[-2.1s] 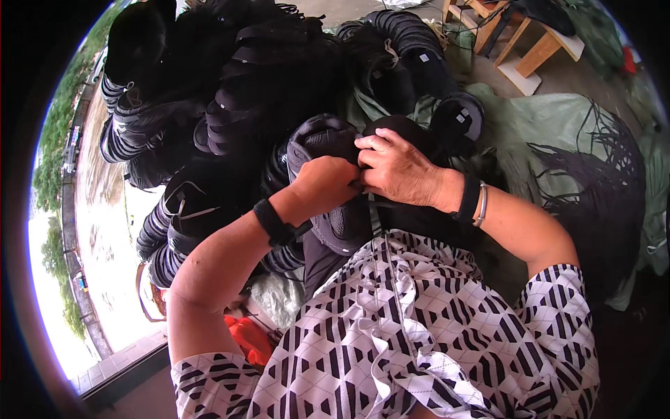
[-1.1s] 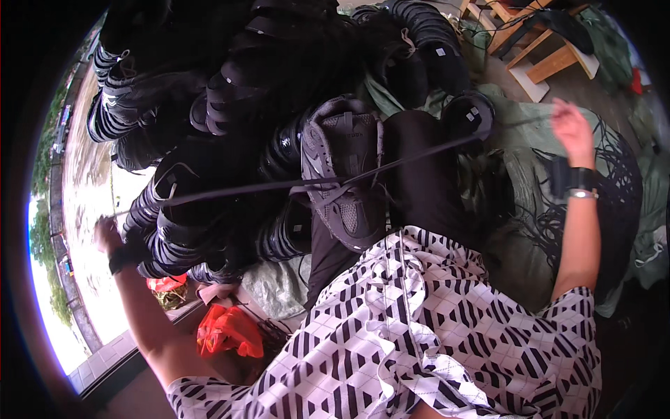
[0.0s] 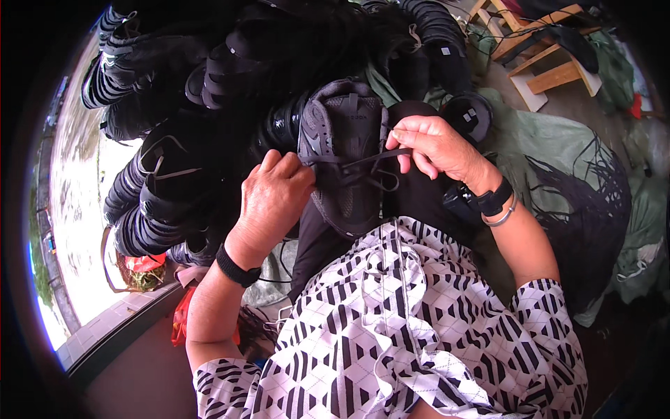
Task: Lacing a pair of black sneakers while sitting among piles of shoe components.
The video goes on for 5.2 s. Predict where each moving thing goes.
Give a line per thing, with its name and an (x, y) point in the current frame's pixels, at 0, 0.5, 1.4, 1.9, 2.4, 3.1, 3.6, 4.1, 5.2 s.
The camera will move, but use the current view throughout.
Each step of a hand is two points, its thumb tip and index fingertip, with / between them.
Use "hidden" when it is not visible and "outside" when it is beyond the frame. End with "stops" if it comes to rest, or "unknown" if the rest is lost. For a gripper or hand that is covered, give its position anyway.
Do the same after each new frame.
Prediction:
left hand: (304, 191)/(308, 181) (316, 163)/(322, 151) (314, 165)/(304, 168) (230, 112)/(239, 112) (230, 144)/(237, 137) (332, 184)/(337, 174) (333, 171)/(332, 162) (337, 166)/(336, 154) (308, 170)/(300, 165)
right hand: (399, 131)/(393, 148) (418, 113)/(411, 123) (394, 185)/(389, 181) (383, 182)/(377, 177) (414, 147)/(417, 150) (394, 125)/(381, 119) (393, 117)/(383, 118) (428, 99)/(422, 96) (474, 197)/(472, 205)

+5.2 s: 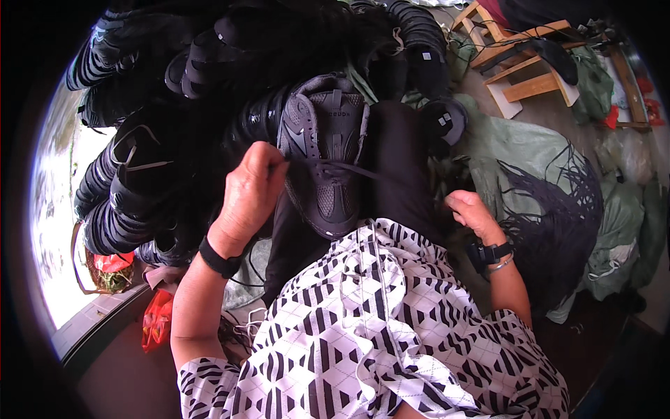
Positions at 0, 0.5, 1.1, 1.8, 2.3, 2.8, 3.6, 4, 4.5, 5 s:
black shoelace: (328, 167) (320, 166) (327, 167) (328, 169) (329, 167) (334, 164) (330, 165) (329, 166) (319, 175) (331, 142)
left hand: (283, 166)/(275, 161) (251, 149)/(256, 137) (285, 157)/(291, 149) (302, 163)/(299, 177) (305, 156)/(303, 168) (313, 152)/(303, 154) (308, 156)/(306, 173) (304, 155)/(300, 150) (309, 169)/(299, 156) (336, 115)/(325, 118)
right hand: (447, 198)/(445, 207) (452, 179)/(449, 178) (367, 158)/(370, 158) (360, 158)/(363, 157) (364, 159)/(362, 158) (367, 149)/(369, 149) (372, 149)/(369, 152) (370, 148)/(369, 149) (358, 153)/(362, 149) (351, 104)/(351, 113)

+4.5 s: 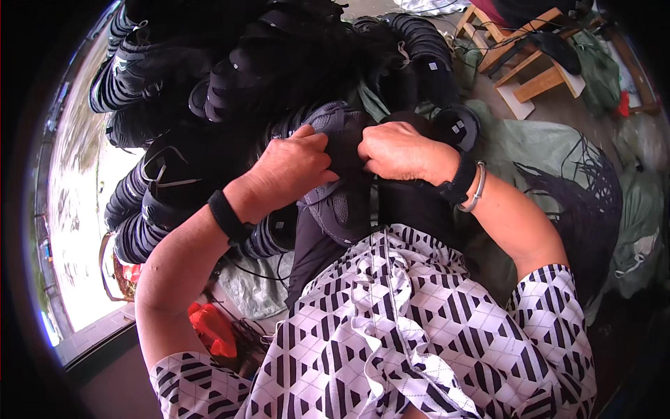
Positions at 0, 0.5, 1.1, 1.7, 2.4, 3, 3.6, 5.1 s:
black shoelace: (335, 186) (344, 155) (334, 171) (330, 166) (338, 168) (344, 162) (340, 175) (337, 172)
left hand: (325, 181)/(315, 170) (345, 131)/(337, 134) (338, 127)/(342, 129) (172, 148)/(177, 139) (315, 194)/(315, 185) (331, 154)/(318, 158) (305, 176)/(300, 183) (179, 170)/(182, 158)
right hand: (371, 165)/(374, 161) (359, 120)/(360, 128) (331, 143)/(336, 162) (558, 121)/(555, 121) (384, 149)/(390, 156) (414, 124)/(414, 122) (368, 184)/(370, 177) (394, 161)/(393, 157)

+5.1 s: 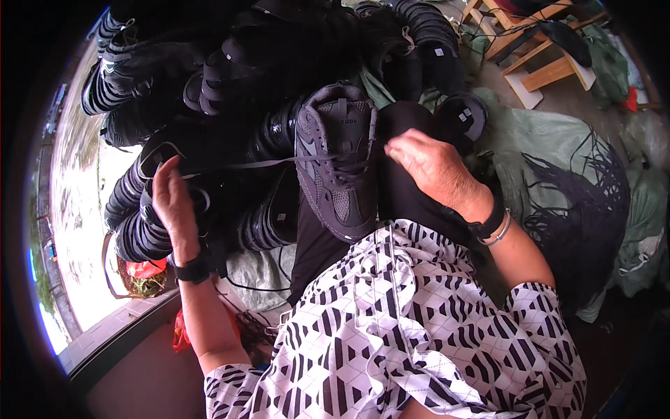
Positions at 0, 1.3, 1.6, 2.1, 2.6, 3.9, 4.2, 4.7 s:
left hand: (173, 170)/(176, 157) (286, 162)/(302, 153) (285, 163)/(298, 161) (305, 149)/(313, 152) (288, 181)/(302, 182) (323, 154)/(314, 160) (315, 144)/(314, 133) (325, 164)/(310, 161)
right hand: (397, 154)/(396, 149) (378, 151)/(384, 152) (382, 150)/(378, 152) (381, 152)/(381, 155) (381, 152)/(382, 154) (378, 153)/(380, 155) (384, 153)/(377, 138) (374, 158)/(374, 148)

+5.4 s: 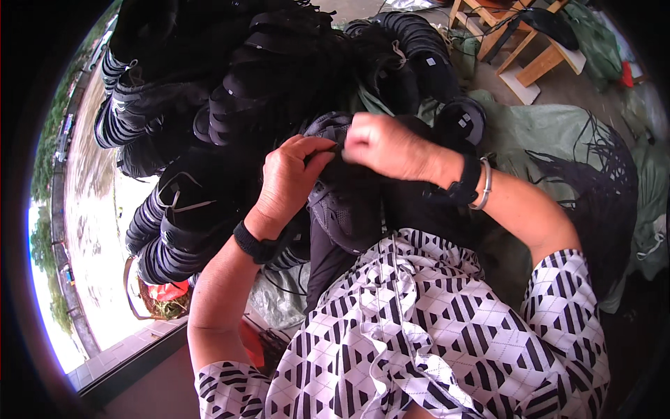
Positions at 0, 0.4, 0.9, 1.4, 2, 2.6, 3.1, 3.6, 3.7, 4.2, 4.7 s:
black shoelace: (339, 176) (343, 184) (348, 180) (366, 164) (356, 168) (338, 182) (344, 182) (345, 179) (344, 179) (346, 178) (351, 175)
left hand: (330, 155)/(329, 144) (315, 165)/(315, 162) (327, 171)/(330, 164) (339, 175)/(346, 166) (350, 167)/(347, 158) (336, 157)/(336, 145) (328, 171)/(323, 169) (328, 170)/(325, 168) (327, 172)/(324, 170) (337, 179)/(328, 169) (330, 178)/(323, 177)
right hand: (351, 154)/(354, 151) (372, 129)/(367, 133) (373, 127)/(361, 131) (376, 122)/(364, 122) (357, 131)/(357, 135) (360, 151)/(359, 148) (364, 158)/(363, 156) (356, 161)/(357, 157) (354, 162)/(354, 159) (342, 160)/(351, 172) (375, 114)/(376, 135)

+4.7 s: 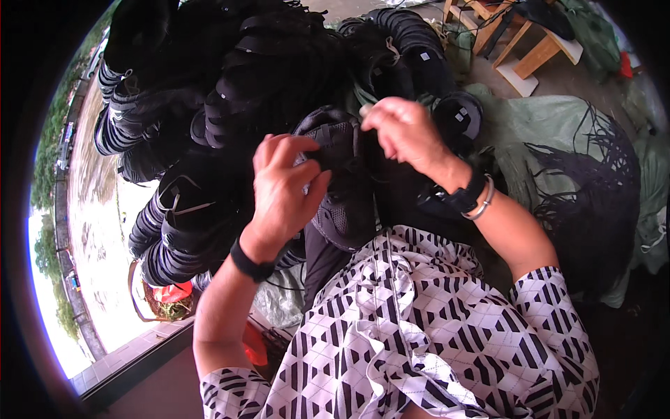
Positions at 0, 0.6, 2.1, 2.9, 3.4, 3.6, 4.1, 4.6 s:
black shoelace: (343, 171) (327, 179) (343, 172) (346, 171) (335, 178) (332, 173) (332, 172) (333, 180)
left hand: (323, 175)/(316, 174) (244, 183)/(261, 200) (329, 179)/(321, 174) (319, 176)/(304, 167) (308, 174)/(298, 179) (277, 157)/(280, 160) (193, 172)/(197, 168) (232, 173)/(239, 162)
right hand: (366, 109)/(368, 131) (364, 171)/(375, 170) (372, 157)/(369, 149) (437, 133)/(432, 132) (363, 186)/(368, 177) (380, 179)/(387, 173) (383, 169)/(382, 158) (370, 175)/(363, 169)

